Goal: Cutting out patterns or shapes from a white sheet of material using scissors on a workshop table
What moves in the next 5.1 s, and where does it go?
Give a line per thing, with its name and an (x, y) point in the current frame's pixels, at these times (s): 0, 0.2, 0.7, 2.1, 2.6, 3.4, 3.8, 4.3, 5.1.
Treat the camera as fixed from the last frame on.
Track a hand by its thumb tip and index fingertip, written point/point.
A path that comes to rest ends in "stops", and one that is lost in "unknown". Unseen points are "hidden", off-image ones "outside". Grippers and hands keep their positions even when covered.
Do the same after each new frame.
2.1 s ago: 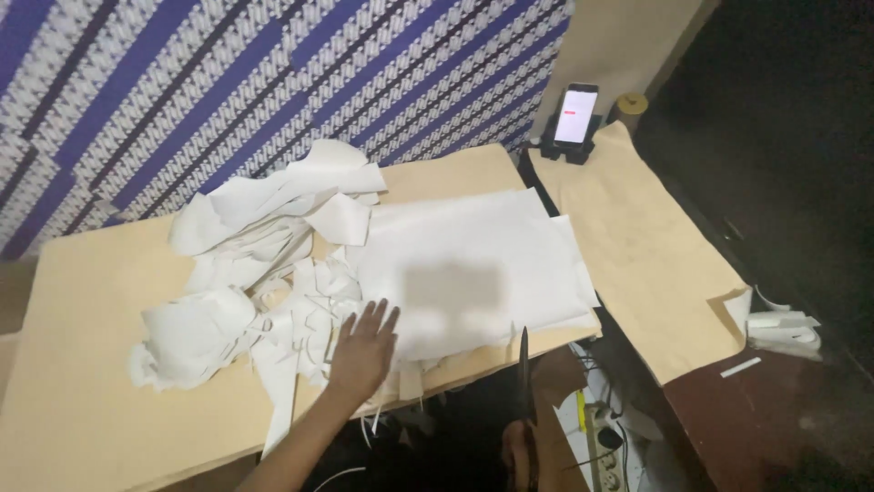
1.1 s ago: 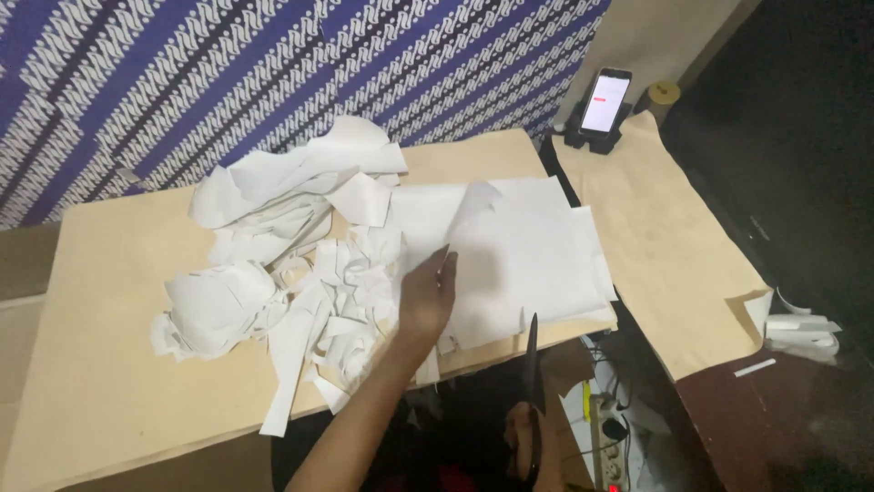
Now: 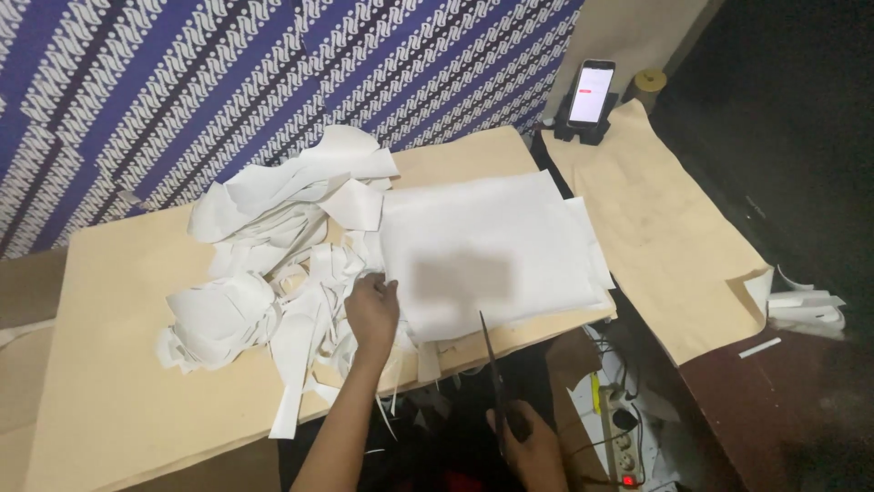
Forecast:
large black scissors: (498, 390) (502, 381) (497, 408) (478, 402) stops
left hand: (391, 285)/(377, 276) (385, 279)/(373, 284) (456, 333)/(437, 315) (442, 341)/(439, 338) (446, 344)/(431, 327) stops
right hand: (491, 414)/(495, 416) (493, 405)/(497, 409) (499, 437)/(497, 457) (477, 406)/(465, 431) (473, 409)/(462, 432) (470, 408)/(465, 433) (471, 408)/(458, 421) (473, 407)/(463, 430) (470, 405)/(458, 429)

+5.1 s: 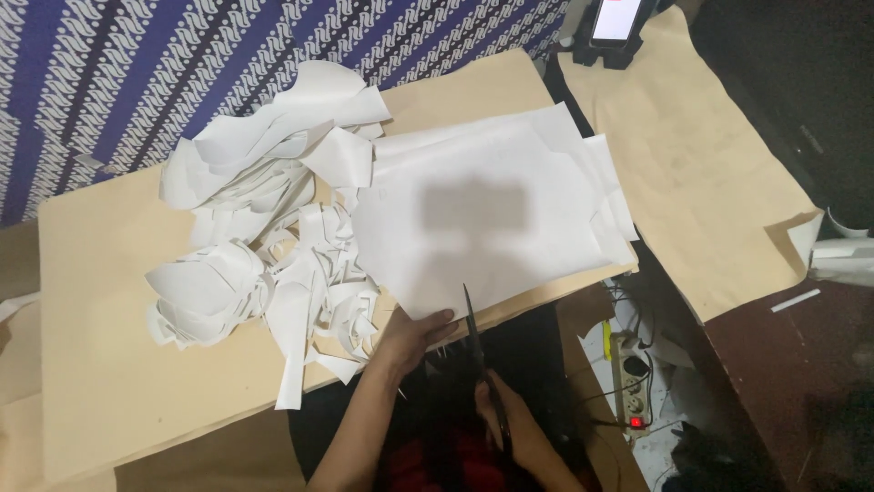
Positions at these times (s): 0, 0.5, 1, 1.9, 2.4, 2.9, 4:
large black scissors: (483, 370) (483, 372) (483, 373) (476, 359) (471, 355) (481, 333) (478, 327)
large white sheet: (478, 220) (478, 220) (480, 223) (477, 228) (467, 237) (462, 245) (459, 243)
left hand: (454, 314)/(436, 291) (454, 312)/(436, 292) (455, 314)/(436, 289) (453, 319)/(438, 299) (419, 304)/(404, 298) (420, 319)/(411, 296) (415, 321)/(414, 297)
right hand: (478, 377)/(467, 396) (476, 377)/(472, 404) (475, 376)/(472, 400) (466, 354)/(460, 371) (464, 356)/(462, 392) (493, 335)/(489, 367) (477, 337)/(496, 353)

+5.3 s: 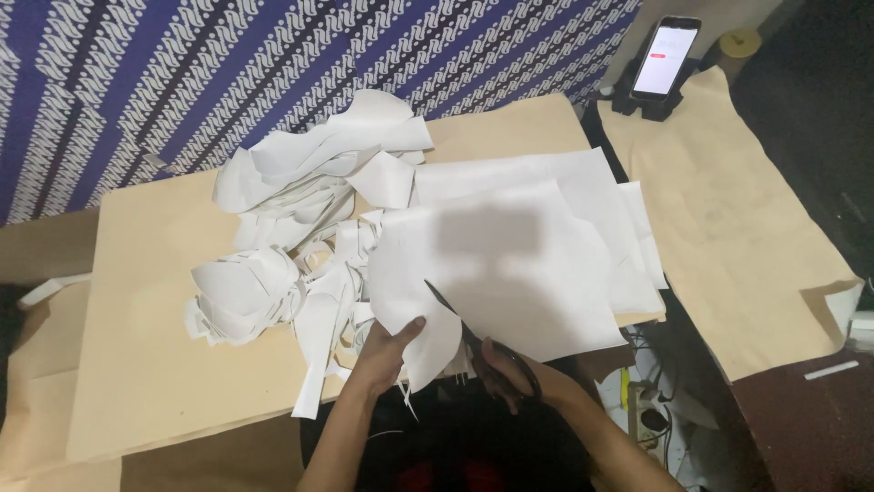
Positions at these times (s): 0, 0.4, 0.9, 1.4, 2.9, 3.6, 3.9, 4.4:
large black scissors: (475, 343) (469, 340) (482, 377) (503, 362) (475, 384) (453, 376) (450, 376) (449, 367)
large white sheet: (492, 273) (490, 273) (504, 281) (519, 275) (509, 287) stops
left hand: (421, 317)/(409, 302) (421, 321)/(408, 303) (418, 315)/(400, 306) (433, 314)/(446, 303) (423, 323)/(407, 304) (426, 329)/(413, 302) (426, 335)/(417, 309) (426, 337)/(417, 309)
right hand: (484, 337)/(489, 388) (476, 339)/(470, 377) (482, 369)/(467, 418) (489, 358)/(498, 394) (473, 371)/(460, 417) (450, 377)/(421, 392) (441, 378)/(424, 413) (445, 366)/(415, 388)

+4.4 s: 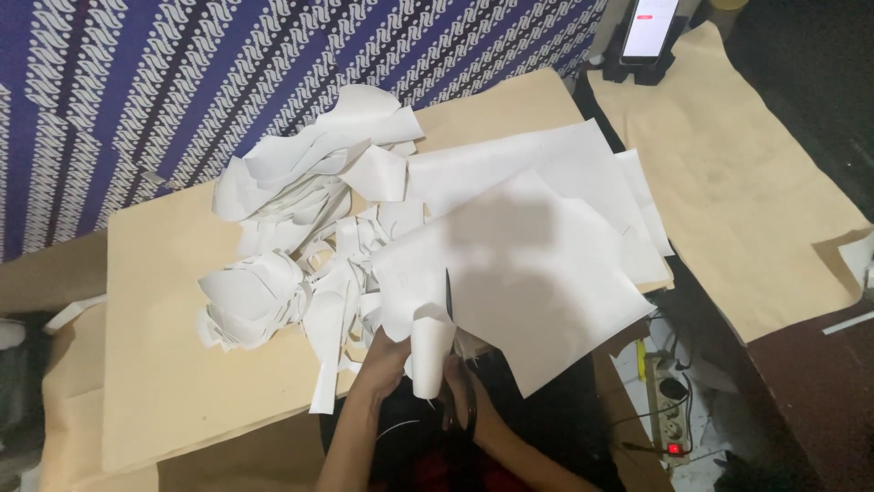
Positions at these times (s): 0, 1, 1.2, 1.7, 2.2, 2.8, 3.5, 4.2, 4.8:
large black scissors: (457, 355) (448, 336) (447, 333) (456, 324) (463, 300) (477, 308) (485, 303) (476, 291) (498, 282)
large white sheet: (511, 275) (513, 273) (511, 273) (513, 264) (511, 262) (521, 254) (523, 254) (512, 262) (494, 274)
left hand: (431, 327)/(421, 301) (426, 333)/(414, 302) (423, 334)/(411, 302) (427, 329)/(413, 298) (411, 322)/(398, 289) (419, 228)/(422, 230) (424, 214)/(430, 229) (426, 219)/(431, 225) (414, 229)/(415, 229)
right hand: (452, 355)/(426, 379) (433, 350)/(427, 365) (440, 332)/(423, 375) (454, 324)/(439, 342) (474, 289)/(452, 330) (487, 332)/(460, 319) (483, 323)/(486, 332) (478, 314)/(461, 315) (490, 302)/(480, 318)

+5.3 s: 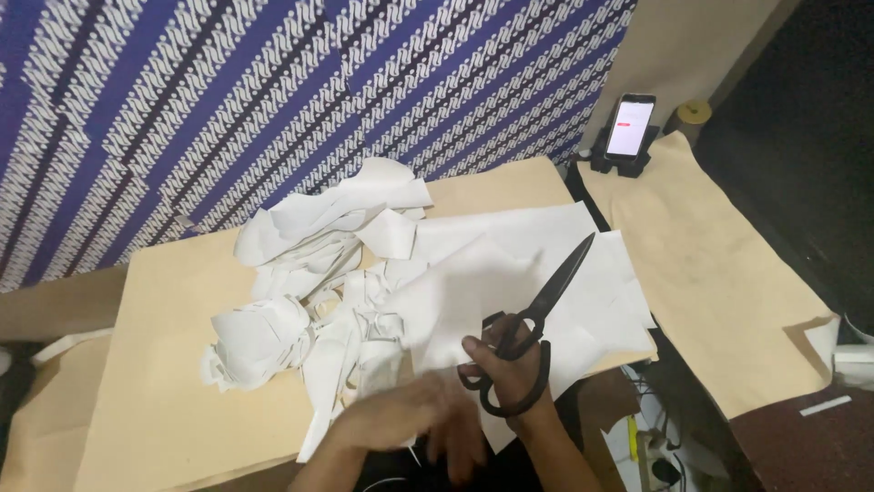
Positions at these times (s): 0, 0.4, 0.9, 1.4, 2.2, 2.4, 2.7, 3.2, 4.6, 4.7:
large black scissors: (531, 321) (515, 341) (485, 411) (482, 420) (487, 412) (485, 408) (488, 403) (493, 394) (524, 416) (509, 424)
curved white cut-out piece: (418, 338) (420, 336) (396, 332) (408, 347) (419, 343) (415, 344) (421, 342) (437, 349) (429, 369) (431, 370)
left hand: (455, 389)/(457, 428) (445, 349)/(425, 324) (439, 340)/(400, 309) (455, 358)/(420, 330) (461, 356)/(431, 324) (459, 354)/(432, 327) (461, 353)/(430, 326) (475, 369)/(448, 345) (375, 288)/(367, 290) (377, 282)/(365, 304)
right hand: (466, 343)/(489, 345) (476, 354)/(474, 346) (478, 435)/(468, 436) (480, 448)/(458, 436) (491, 449)/(473, 432) (479, 444)/(475, 449) (492, 445)/(481, 442) (491, 436)/(477, 401) (471, 469)/(484, 444) (459, 483)/(479, 449)

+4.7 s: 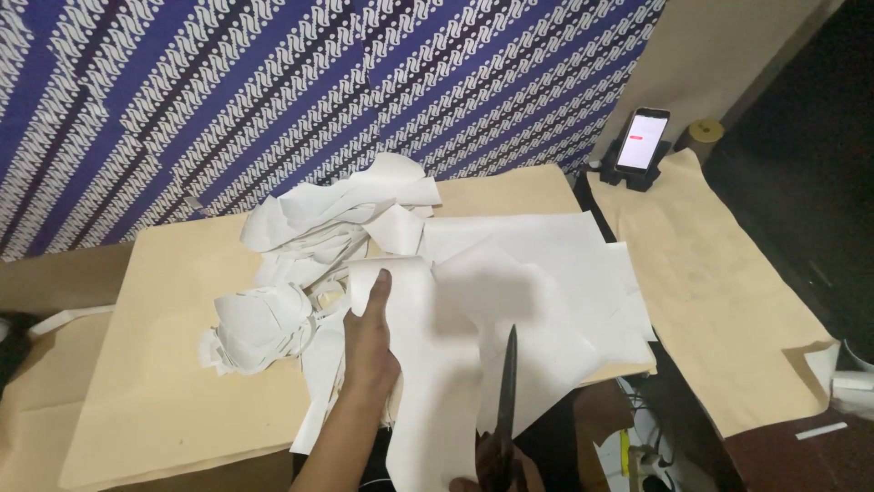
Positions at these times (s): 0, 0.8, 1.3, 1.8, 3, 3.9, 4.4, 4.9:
large black scissors: (504, 426) (525, 399) (556, 348) (518, 437) (506, 439) (497, 425) stops
curved white cut-out piece: (432, 366) (451, 376) (473, 392) (426, 302) (441, 363) (447, 316) (444, 323) (443, 332)
left hand: (386, 272)/(370, 295) (416, 290)/(413, 283) (474, 428)/(476, 358) (433, 351)/(411, 271) (447, 374)/(443, 328) (453, 361)/(417, 289) (460, 362)/(433, 301) (458, 369)/(430, 303)
right hand: (451, 482)/(472, 450) (505, 395)/(507, 409) (498, 360)/(511, 361) (507, 453)/(498, 437) (498, 467)/(491, 471) (506, 454)/(472, 446) (493, 457)/(483, 429) (497, 448)/(475, 437)

